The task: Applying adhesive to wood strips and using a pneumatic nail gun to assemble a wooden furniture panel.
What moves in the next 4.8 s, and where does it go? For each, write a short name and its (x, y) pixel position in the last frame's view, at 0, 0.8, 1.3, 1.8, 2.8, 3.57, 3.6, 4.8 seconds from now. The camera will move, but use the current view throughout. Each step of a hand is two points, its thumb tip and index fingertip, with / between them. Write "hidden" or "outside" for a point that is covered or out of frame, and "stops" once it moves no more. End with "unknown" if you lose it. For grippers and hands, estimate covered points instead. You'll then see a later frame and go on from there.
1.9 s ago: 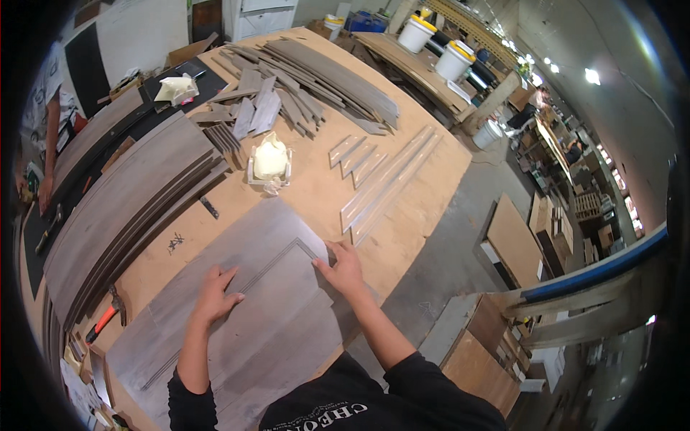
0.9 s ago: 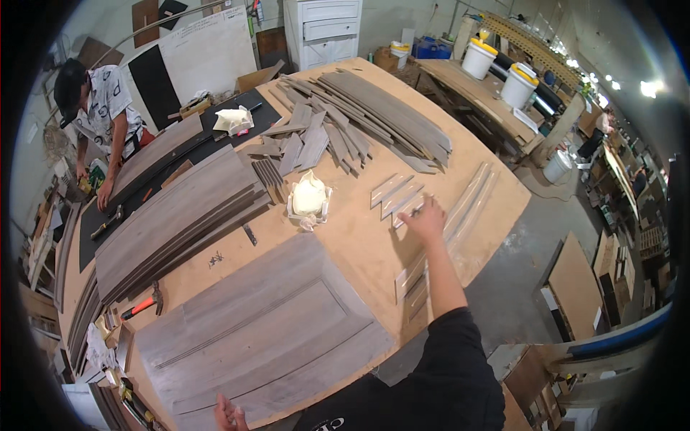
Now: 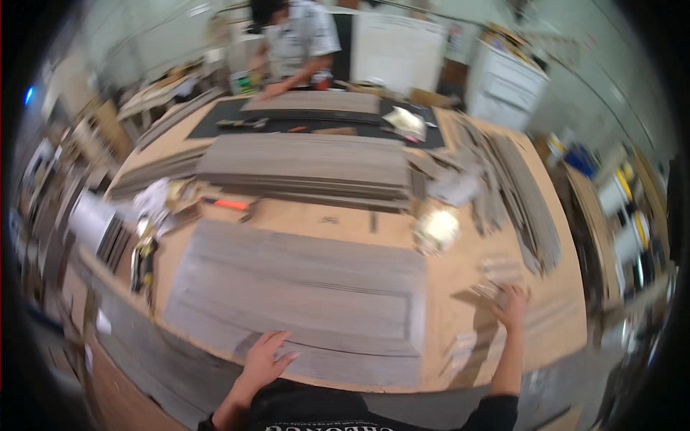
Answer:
grey wooden panel with trim: (296, 309) (296, 309) (296, 309) (303, 304) (297, 314) (303, 305) (303, 303) (294, 286)
short mitred wood strip: (496, 293) (195, 316) (181, 264) (195, 266) (193, 275) (189, 263) (187, 263) (181, 272)
left hand: (292, 351)/(284, 328) (217, 304)/(240, 319) (192, 288)/(186, 271) (209, 293)/(197, 272) (197, 286)/(194, 278) (187, 270)/(186, 269) (186, 267)/(185, 267) (198, 311)/(190, 297)
right hand: (493, 306)/(501, 288) (228, 326)/(215, 303) (244, 279)/(245, 251) (249, 276)/(254, 258) (308, 273)/(330, 256) (426, 297)/(437, 302) (426, 293)/(436, 298) (258, 248)/(263, 246)

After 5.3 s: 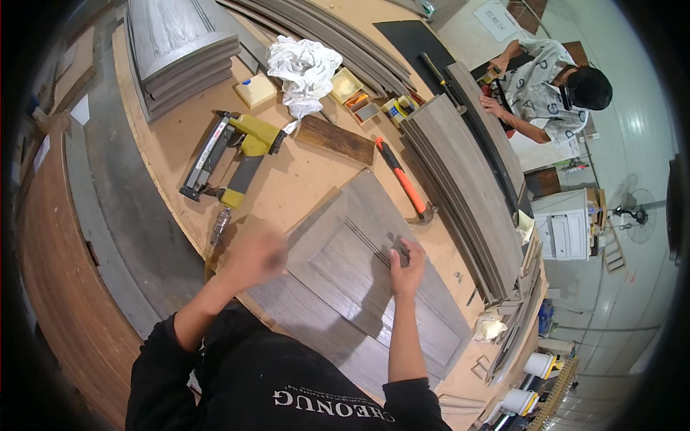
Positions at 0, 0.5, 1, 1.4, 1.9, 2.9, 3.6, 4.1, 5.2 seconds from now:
grey wooden panel with trim: (383, 289) (382, 291) (379, 329) (364, 328) (374, 320) (354, 320) (350, 315) (355, 316) (353, 304)
short mitred wood strip: (316, 237) (313, 233) (280, 270) (251, 268) (235, 274) (275, 288) (271, 288) (272, 284) (283, 286)
left hand: (283, 275)/(281, 253) (285, 270)/(284, 235) (253, 301)/(247, 272) (230, 306)/(226, 285) (224, 311)/(215, 287) (264, 323)/(257, 305) (259, 326)/(254, 311) (273, 322)/(260, 285) (254, 331)/(254, 332)
right hand: (391, 251)/(403, 243) (373, 244)/(392, 233) (345, 279)/(360, 262) (422, 355)/(442, 364) (418, 342)/(439, 345) (288, 327)/(290, 313) (282, 329)/(281, 310) (282, 328)/(277, 306) (289, 334)/(284, 312)

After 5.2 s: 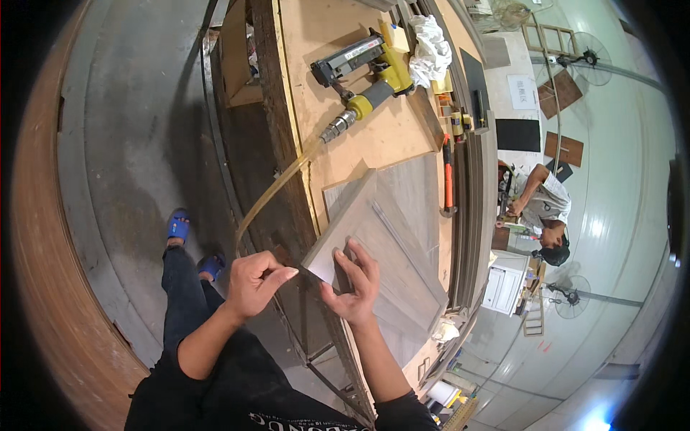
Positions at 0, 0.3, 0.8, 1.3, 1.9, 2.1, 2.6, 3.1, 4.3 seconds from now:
grey wooden panel with trim: (390, 264) (385, 258) (392, 257) (394, 259) (405, 276) (408, 278) (409, 280) (404, 276) (405, 275)
short mitred wood strip: (343, 223) (348, 224) (343, 232) (338, 228) (335, 220) (330, 218) (336, 218) stops
yellow pneumatic nail gun: (364, 73) (364, 73) (364, 73) (364, 73) (364, 73) (366, 72) (281, 163) (239, 228) (247, 227)
left hand: (288, 269)/(282, 271) (317, 265)/(311, 268) (308, 276)/(306, 256) (302, 285)/(306, 252) (305, 226)/(311, 186) (345, 114)/(365, 79) (262, 193)/(254, 143) (226, 249)/(225, 212) (233, 248)/(239, 223)
right hand: (323, 281)/(337, 252) (320, 287)/(338, 260) (317, 291)/(335, 266) (315, 288)/(330, 258) (311, 279)/(325, 250) (306, 276)/(320, 246) (311, 278)/(327, 248) stops

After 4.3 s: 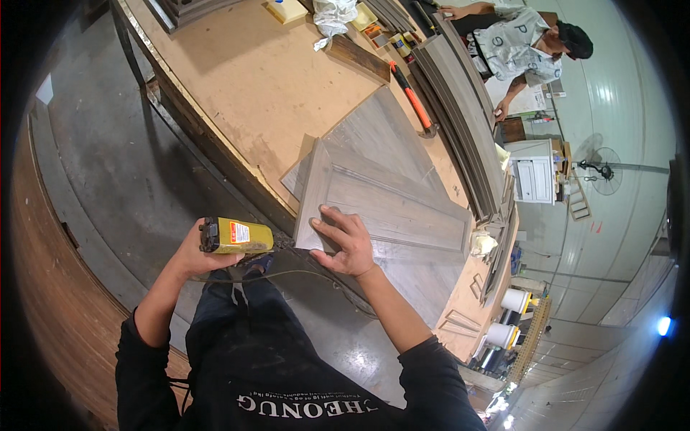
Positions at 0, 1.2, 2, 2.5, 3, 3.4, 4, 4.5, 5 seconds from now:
grey wooden panel with trim: (395, 215) (395, 214) (403, 221) (398, 218) (379, 201) (381, 210) (390, 240) (403, 260) (401, 259)
short mitred wood strip: (315, 194) (315, 195) (295, 187) (268, 184) (208, 238) (232, 263) (320, 326) (340, 335) (341, 334)
yellow pneumatic nail gun: (237, 239) (240, 241) (267, 69) (279, 75) stops
left hand: (239, 258)/(237, 236) (240, 262)/(241, 237) (263, 81)/(262, 55) (293, 137)/(291, 130) (205, 197)/(200, 187) (214, 216)/(217, 208) (294, 311)/(292, 299) (315, 324)/(315, 309) (314, 323)/(315, 308)
right hand: (315, 251)/(315, 222) (316, 252)/(315, 223) (295, 246)/(297, 214) (418, 258)/(427, 258) (414, 236)/(424, 229) (413, 228)/(424, 222) (399, 247)/(420, 239) (330, 332)/(344, 313) (329, 331)/(342, 313)

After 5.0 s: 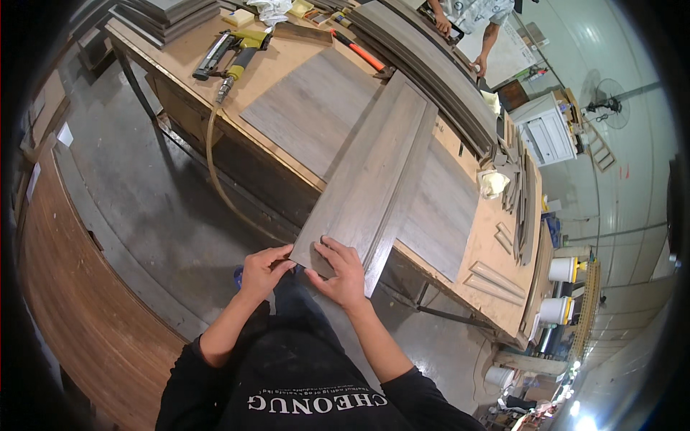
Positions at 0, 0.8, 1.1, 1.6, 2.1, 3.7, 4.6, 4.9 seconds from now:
left hand: (292, 264)/(291, 244) (289, 263)/(290, 239) (291, 264)/(290, 239) (294, 265)/(290, 241) (294, 261)/(291, 242) (280, 251)/(279, 235) (283, 255)/(283, 235) (264, 218)/(264, 212)
right hand: (311, 272)/(318, 245) (306, 271)/(311, 240) (309, 269)/(312, 240) (309, 271)/(311, 242) (310, 270)/(310, 245) (359, 287)/(361, 282) (353, 295)/(362, 287) (381, 290)/(397, 275)

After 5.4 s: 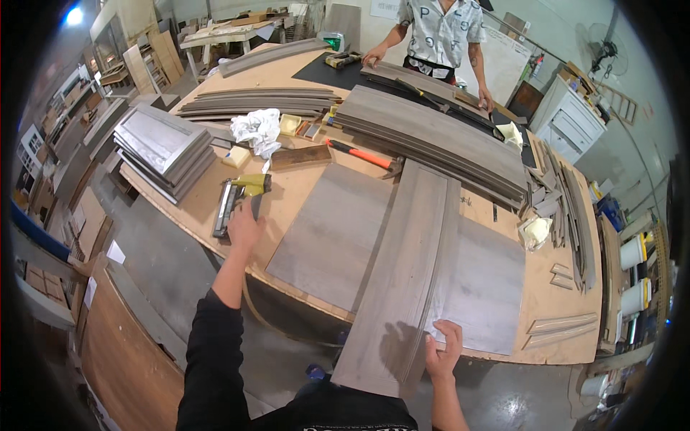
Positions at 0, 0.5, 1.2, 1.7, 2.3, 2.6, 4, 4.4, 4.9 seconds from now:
grey wooden panel with trim: (408, 275) (398, 278) (396, 286) (397, 287) (392, 282) (412, 276) (455, 292) (423, 315) (404, 320)
short mitred wood strip: (369, 386) (369, 379) (374, 380) (375, 381) (373, 377) (381, 371) (496, 382) (492, 374) (495, 335)
yellow pneumatic nail gun: (241, 200) (232, 271) (297, 362) (301, 364) (293, 362) (220, 271) (248, 196) stops
left hand: (263, 220)/(249, 197) (233, 290)/(227, 266) (295, 374)/(290, 347) (301, 378)/(300, 355) (297, 373)/(287, 351) (227, 286)/(224, 278) (392, 196)/(389, 188) (310, 216)/(307, 213) (240, 286)/(238, 285)
right hand: (429, 337)/(436, 325) (357, 383)/(369, 357) (354, 379)/(357, 361) (356, 380)/(359, 362) (352, 385)/(360, 372) (359, 366)/(355, 365) (485, 393)/(491, 387) (483, 389)/(488, 382) (498, 341)/(502, 335)

